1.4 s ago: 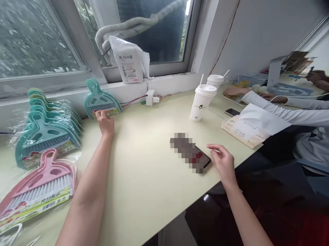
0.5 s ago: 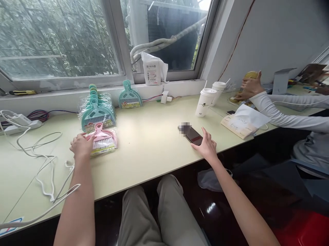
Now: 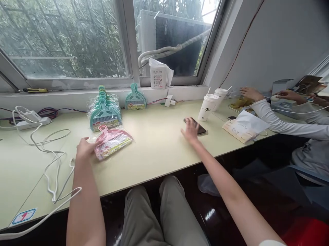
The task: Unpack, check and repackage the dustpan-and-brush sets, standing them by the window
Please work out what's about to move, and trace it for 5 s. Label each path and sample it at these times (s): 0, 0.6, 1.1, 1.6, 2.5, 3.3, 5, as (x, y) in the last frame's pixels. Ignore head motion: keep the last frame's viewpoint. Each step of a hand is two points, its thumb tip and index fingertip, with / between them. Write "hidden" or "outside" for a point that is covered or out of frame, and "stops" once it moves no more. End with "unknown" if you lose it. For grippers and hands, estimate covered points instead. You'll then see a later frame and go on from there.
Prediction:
pink dustpan: (112, 142) (136, 125) (137, 125) (136, 120) (136, 119) (140, 120) (147, 124)
pink brush with white bristles: (110, 139) (135, 123) (137, 123) (135, 121) (135, 120) (139, 121) (145, 124)
colorful paper label strip: (115, 148) (140, 133) (141, 131) (147, 132) (174, 120) stops
clear plastic bag: (113, 143) (136, 125) (138, 126) (136, 119) (136, 116) (140, 116) (98, 134)
left hand: (104, 142)/(87, 138) (128, 119)/(124, 114) (131, 123)/(130, 121) (128, 122)/(125, 119) (128, 122)/(125, 119) (132, 122)/(129, 118) (138, 122)/(137, 121)
right hand: (181, 129)/(184, 119) (146, 128)/(148, 121) (150, 125)/(150, 118) (146, 128)/(147, 130) (154, 122)/(151, 123) (155, 122)/(147, 125) (156, 121)/(154, 122)

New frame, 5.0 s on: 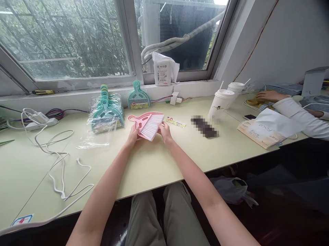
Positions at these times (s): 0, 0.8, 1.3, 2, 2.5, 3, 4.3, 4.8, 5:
pink dustpan: (149, 125) (152, 120) (157, 132) (147, 123) (131, 121) (142, 140) (144, 138) (164, 141) (163, 140)
pink brush with white bristles: (147, 126) (152, 121) (151, 129) (148, 123) (153, 129) (163, 134) (168, 126) (161, 141) (161, 139)
left hand: (139, 124)/(139, 122) (147, 131)/(147, 121) (144, 124)/(147, 119) (140, 128)/(142, 120) (125, 124)/(121, 115) (134, 130)/(132, 132) (133, 133)/(132, 134) (150, 136)/(151, 138) (148, 136)/(151, 132)
right hand: (158, 122)/(157, 122) (150, 125)/(150, 121) (151, 125)/(156, 123) (148, 123)/(151, 123) (154, 122)/(157, 124) (164, 128)/(166, 129) (169, 121)/(172, 121) (158, 134)/(159, 133) (156, 135)/(157, 135)

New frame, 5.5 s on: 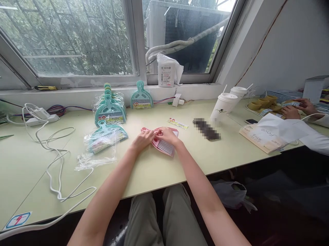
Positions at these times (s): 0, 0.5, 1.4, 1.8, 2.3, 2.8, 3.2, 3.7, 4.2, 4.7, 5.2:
left hand: (150, 136)/(154, 134) (150, 137)/(153, 135) (150, 137)/(154, 134) (151, 136)/(155, 133) (151, 138)/(156, 134) (142, 129)/(143, 131) (141, 131)/(142, 132) (140, 129)/(140, 131) (143, 128)/(143, 129) (150, 128)/(153, 125) (149, 126)/(151, 123)
right hand: (155, 136)/(158, 136) (155, 137)/(157, 137) (156, 133)/(153, 132) (156, 132)/(153, 132) (156, 133)/(154, 132) (168, 124)/(165, 124) (165, 129)/(165, 126) (174, 124)/(173, 125) (216, 127)/(212, 127) (214, 127)/(212, 128) (210, 130)/(215, 125)

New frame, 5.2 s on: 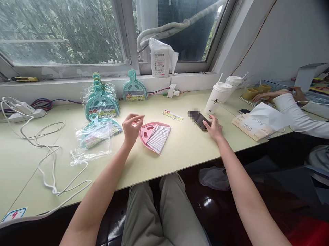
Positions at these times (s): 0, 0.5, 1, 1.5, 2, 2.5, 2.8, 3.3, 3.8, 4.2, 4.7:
black smartphone: (200, 120) (200, 120) (200, 120) (203, 143) (200, 151) stops
left hand: (142, 119)/(144, 116) (142, 118)/(143, 116) (133, 119)/(135, 120) (133, 118)/(132, 120) (132, 120)/(132, 119) (132, 119)/(133, 118) (131, 117)/(134, 116) (136, 118)/(138, 117) stops
right hand: (204, 121)/(209, 116) (203, 123)/(207, 116) (199, 127)/(207, 116) (201, 154)/(210, 138) (204, 157)/(208, 143) (205, 140)/(197, 141) (204, 139)/(197, 140) (204, 138)/(197, 137) (202, 139)/(196, 140) (203, 139)/(197, 143) (209, 135)/(202, 146)

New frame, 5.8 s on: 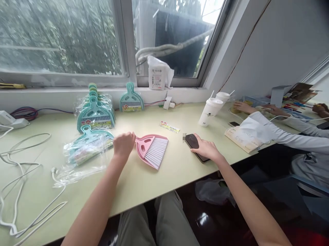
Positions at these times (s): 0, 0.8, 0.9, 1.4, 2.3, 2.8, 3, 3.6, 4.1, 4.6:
pink dustpan: (152, 150) (143, 142) (146, 139) (143, 137) (141, 131) (142, 131) (141, 129) (142, 129) (152, 122) (149, 125)
pink brush with white bristles: (150, 148) (142, 140) (144, 138) (142, 135) (140, 128) (141, 128) (140, 127) (140, 126) (150, 119) (147, 122)
black smartphone: (197, 147) (192, 128) stops
colorful paper label strip: (170, 127) (165, 127) (164, 131) (168, 121) (145, 138) (145, 137) (144, 137) (146, 135) (155, 128) (153, 130)
clear plastic bag: (81, 167) (81, 167) (81, 167) (81, 167) (81, 167) (81, 167) (81, 167) (81, 167) (82, 161) (103, 146)
left hand: (134, 132)/(131, 139) (135, 135)/(130, 134) (138, 136)/(131, 132) (135, 135)/(133, 130) (142, 136)/(136, 126) (142, 134)/(137, 125) (143, 137)/(137, 125) (142, 135)/(133, 124) (96, 136)/(94, 135) (121, 140)/(127, 132)
right hand: (192, 149)/(195, 133) (173, 132)/(170, 125) (174, 132)/(172, 121) (172, 120)/(171, 118) (155, 132)/(155, 131) (154, 131)/(153, 130) (153, 130)/(153, 130) (149, 133)/(151, 130) (157, 128)/(160, 126) (156, 129)/(158, 126)

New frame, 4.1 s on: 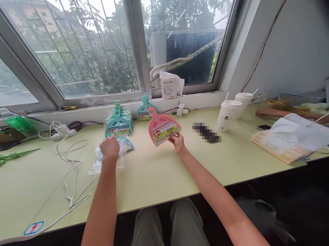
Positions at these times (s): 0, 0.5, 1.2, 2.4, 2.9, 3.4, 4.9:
pink dustpan: (163, 128) (161, 131) (155, 143) (156, 144) (153, 144) (154, 134) (162, 128)
pink brush with white bristles: (162, 126) (159, 129) (153, 142) (153, 142) (150, 142) (152, 132) (160, 126)
colorful paper label strip: (167, 133) (164, 136) (160, 145) (161, 145) (157, 145) (158, 137) (166, 132)
clear plastic bag: (106, 161) (123, 149) (120, 148) (120, 145) (138, 133) (148, 125) (160, 128)
left hand: (118, 141)/(117, 140) (137, 145)/(142, 138) (128, 140)/(130, 135) (130, 140)/(131, 134) (143, 139)/(145, 133) (138, 131)/(139, 128) (160, 140)/(161, 137)
right hand: (168, 134)/(171, 132) (167, 134)/(169, 132) (163, 142)/(163, 139) (165, 143)/(164, 140) (159, 142)/(159, 139) (162, 137)/(162, 136) (167, 134)/(170, 131)

